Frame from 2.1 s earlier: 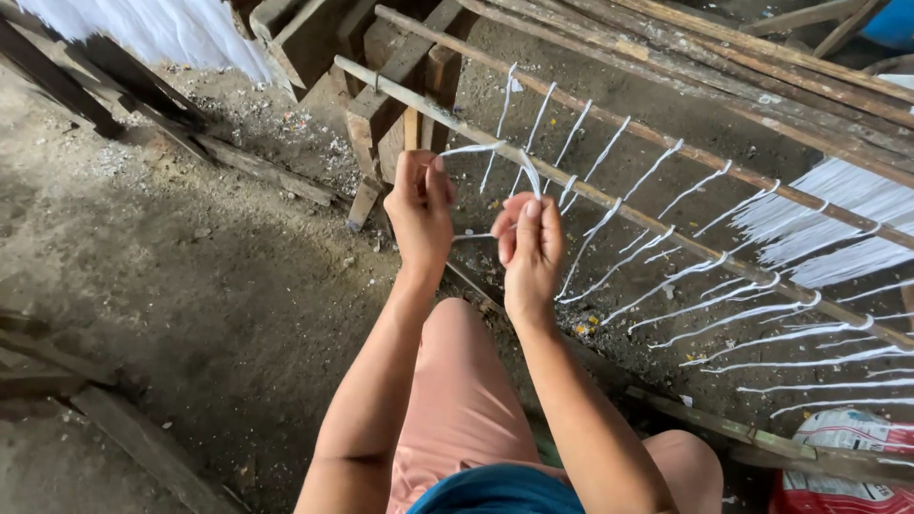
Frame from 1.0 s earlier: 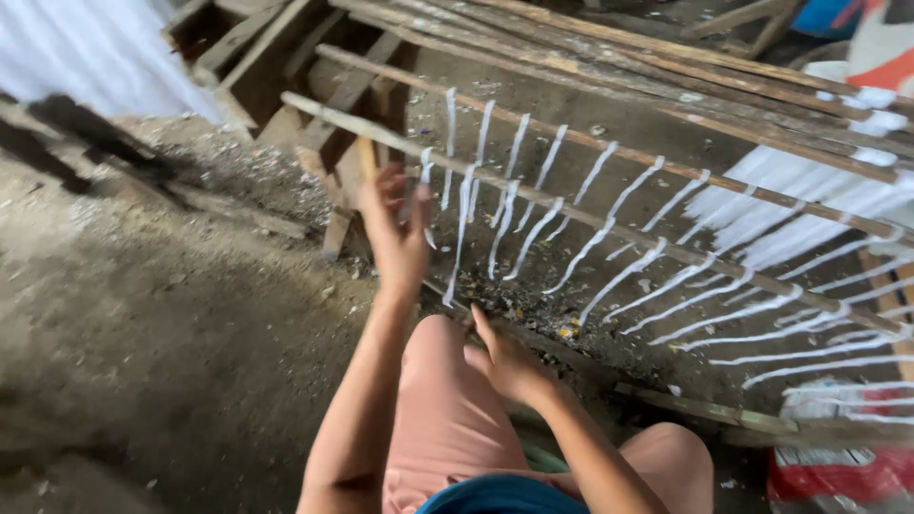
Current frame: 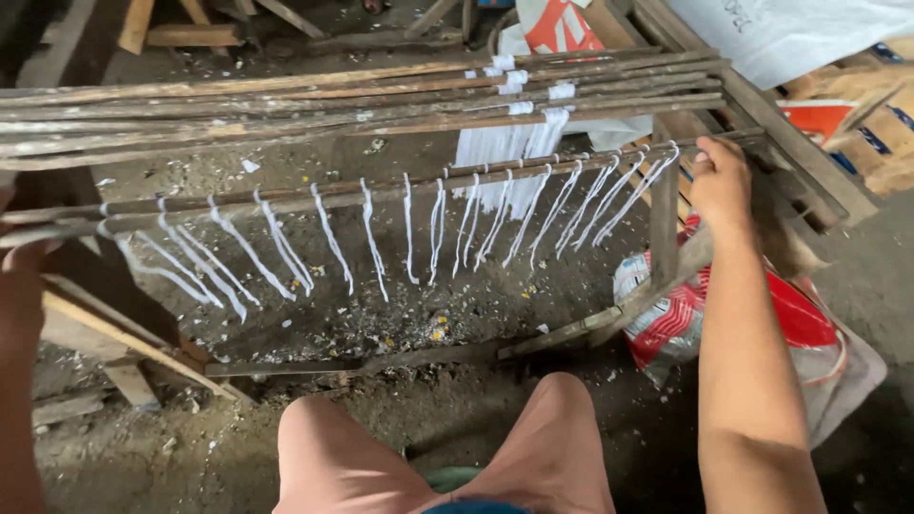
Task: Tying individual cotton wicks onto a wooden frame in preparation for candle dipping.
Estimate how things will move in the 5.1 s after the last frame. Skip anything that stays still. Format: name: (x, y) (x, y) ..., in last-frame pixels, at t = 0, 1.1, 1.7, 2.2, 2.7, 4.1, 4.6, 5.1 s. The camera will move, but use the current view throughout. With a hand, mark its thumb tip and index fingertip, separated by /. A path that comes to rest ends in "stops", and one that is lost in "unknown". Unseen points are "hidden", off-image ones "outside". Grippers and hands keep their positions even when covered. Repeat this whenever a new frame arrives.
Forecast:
wooden rod strung with spaced wicks: (400, 193) (347, 179) stops
thin wooden rod: hidden hidden (347, 218) (341, 256) (444, 244) (357, 256) stops
bundle of white cotton wicks: hidden hidden (427, 285) (343, 318) (373, 284) (377, 292) (378, 285) (374, 283)
single white cotton wick: hidden hidden hidden hidden hidden (423, 272) (442, 263) (442, 257)
left hand: (49, 225)/(14, 186) (377, 109)/(316, 32) (443, 239)/(461, 222) (327, 272)/(339, 279) (381, 265)/(393, 271) (377, 292)/(393, 299) stops

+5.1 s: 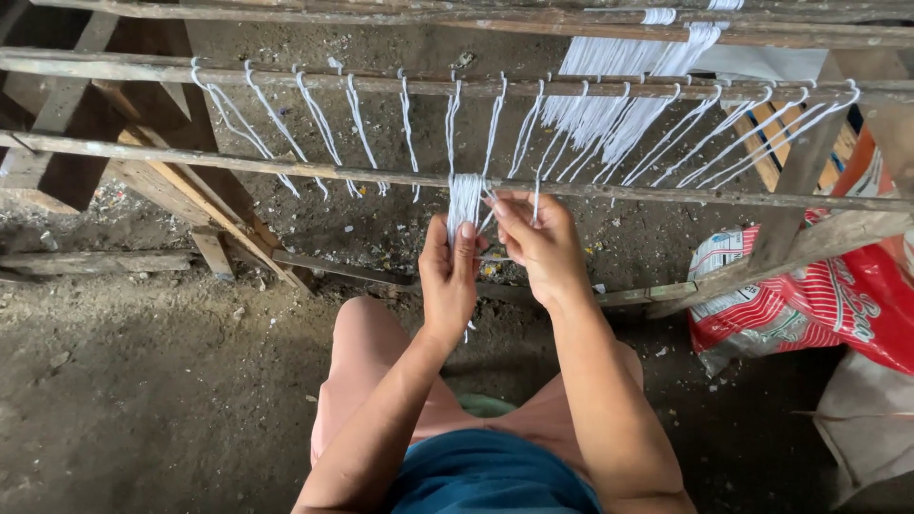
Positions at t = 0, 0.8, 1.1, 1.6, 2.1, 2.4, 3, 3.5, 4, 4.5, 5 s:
bundle of white cotton wicks: (463, 214) (439, 222) (436, 221) (459, 216) (463, 215) (464, 218) (446, 231) (441, 226) (450, 219) (458, 210) (456, 210)
single white cotton wick: (537, 200) (776, 288) (771, 277) (818, 243) stops
single white cotton wick: (488, 208) (746, 250) (746, 241) (783, 232) stops
single white cotton wick: hidden hidden hidden hidden hidden (516, 221) (553, 239) (719, 271) (750, 237) stops
single white cotton wick: hidden hidden hidden hidden hidden hidden (548, 195) (684, 254) (703, 235) stops
left hand: (464, 228)/(478, 233) (441, 226)/(445, 238) (437, 227)/(441, 241) (463, 225)/(469, 232) (464, 230)/(475, 234) (463, 232)/(476, 235) (456, 231)/(461, 234) (448, 232)/(453, 227) (449, 228)/(459, 231) (449, 227)/(463, 228) (454, 227)/(466, 223)
right hand: (497, 210)/(494, 201) (840, 215)/(813, 233) (857, 217)/(790, 230) (517, 243)/(506, 236) (481, 210)/(478, 206) (511, 211)/(501, 208) (571, 204)/(568, 199) (764, 213)/(750, 231) (550, 272)/(547, 286) (498, 205)/(492, 204) (481, 209)/(480, 207)

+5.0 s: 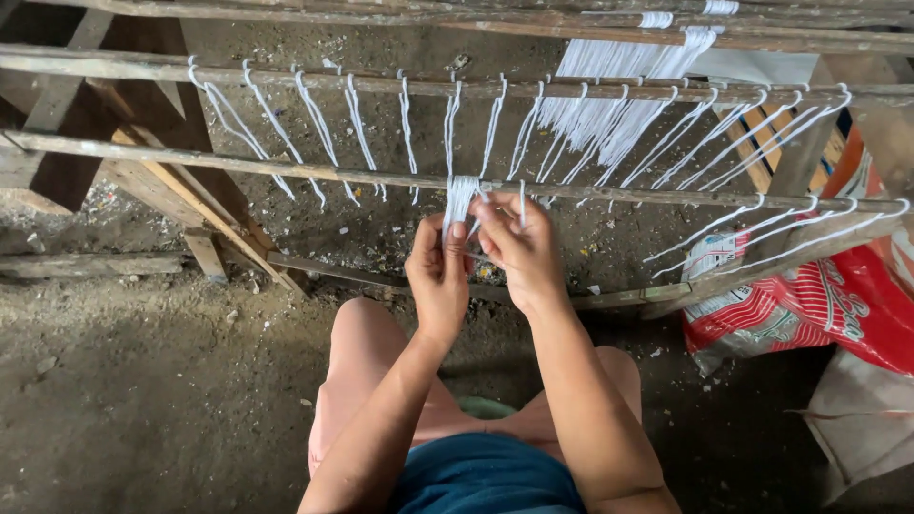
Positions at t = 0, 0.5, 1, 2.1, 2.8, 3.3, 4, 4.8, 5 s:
right hand: (484, 208)/(481, 206) (593, 204)/(581, 208) (676, 204)/(640, 222) (527, 200)/(516, 208) (482, 214)/(481, 208) (510, 203)/(511, 213) (587, 206)/(560, 222) (618, 209)/(581, 226) (609, 206)/(566, 230)

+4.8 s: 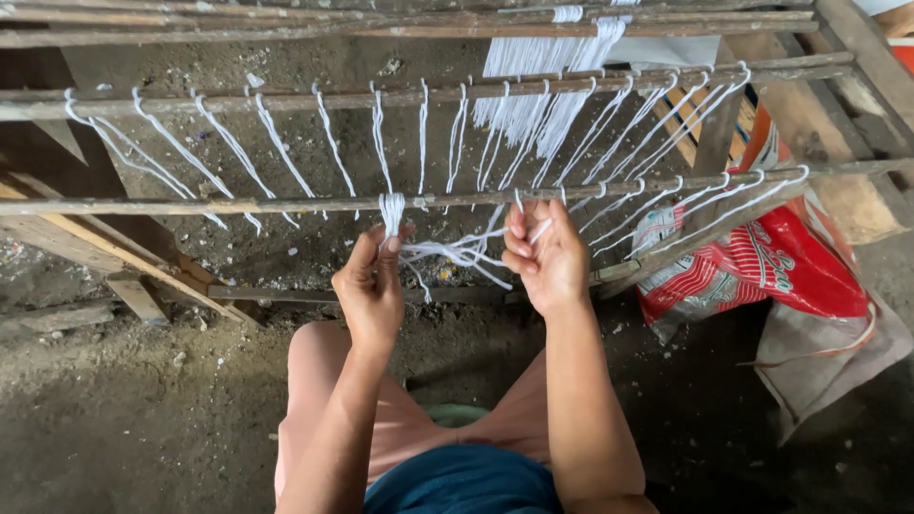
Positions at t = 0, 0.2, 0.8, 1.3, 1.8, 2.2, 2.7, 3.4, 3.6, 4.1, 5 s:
bundle of white cotton wicks: (391, 221) (392, 219) (397, 224) (400, 207) (392, 210) (393, 206) (330, 206) (325, 208) (310, 205) (320, 214) (301, 208)
left hand: (392, 240)/(404, 228) (391, 240)/(405, 229) (396, 244)/(407, 254) (373, 243)/(400, 236) (388, 235)/(395, 247) (384, 223)/(400, 226) (318, 225)/(338, 226) (322, 234)/(335, 231) (310, 225)/(325, 230) (325, 230)/(341, 238) (286, 237)/(309, 240)
right hand: (554, 196)/(520, 217) (545, 194)/(507, 223) (520, 211)/(510, 239) (508, 211)/(524, 238) (479, 285)/(478, 303) (436, 252)/(424, 246) (430, 210)/(428, 211) (396, 202)/(395, 201) (420, 198)/(410, 208) (480, 191)/(432, 216) (409, 337)/(418, 347)

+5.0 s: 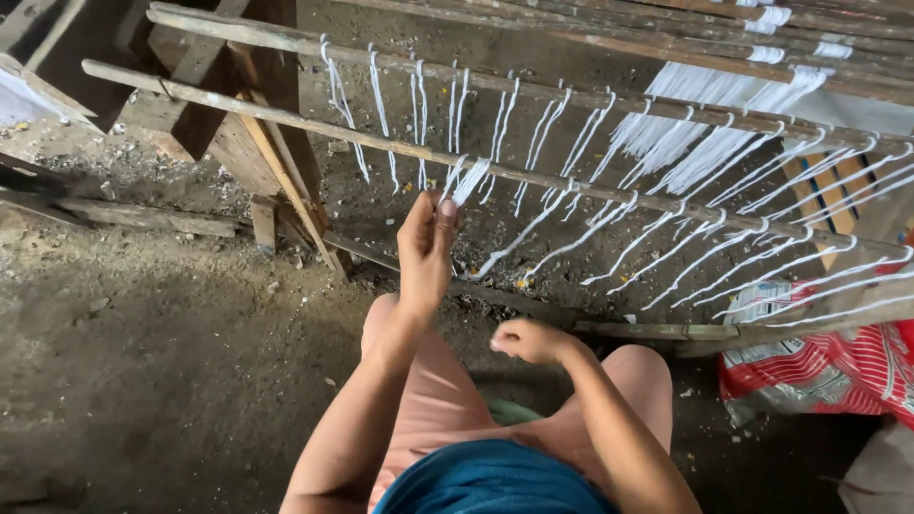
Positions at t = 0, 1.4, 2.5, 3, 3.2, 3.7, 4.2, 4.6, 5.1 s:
bundle of white cotton wicks: (464, 183) (430, 186) (385, 168) (359, 166) (349, 160) (351, 162) hidden hidden hidden
left hand: (444, 205)/(461, 213) (419, 212)/(436, 217) (375, 189)/(390, 197) (350, 190)/(367, 192) (337, 183)/(352, 187) (352, 185)/(370, 180) (315, 163)/(334, 157) (348, 177)/(363, 173) (342, 172)/(362, 167)
right hand: (496, 330)/(501, 342) (486, 186)/(479, 182) (443, 305)/(450, 310) (406, 182)/(401, 179) (415, 186)/(405, 175) (422, 164)/(394, 183) (431, 165)/(395, 187) (386, 164)/(363, 197) (427, 167)/(379, 190)

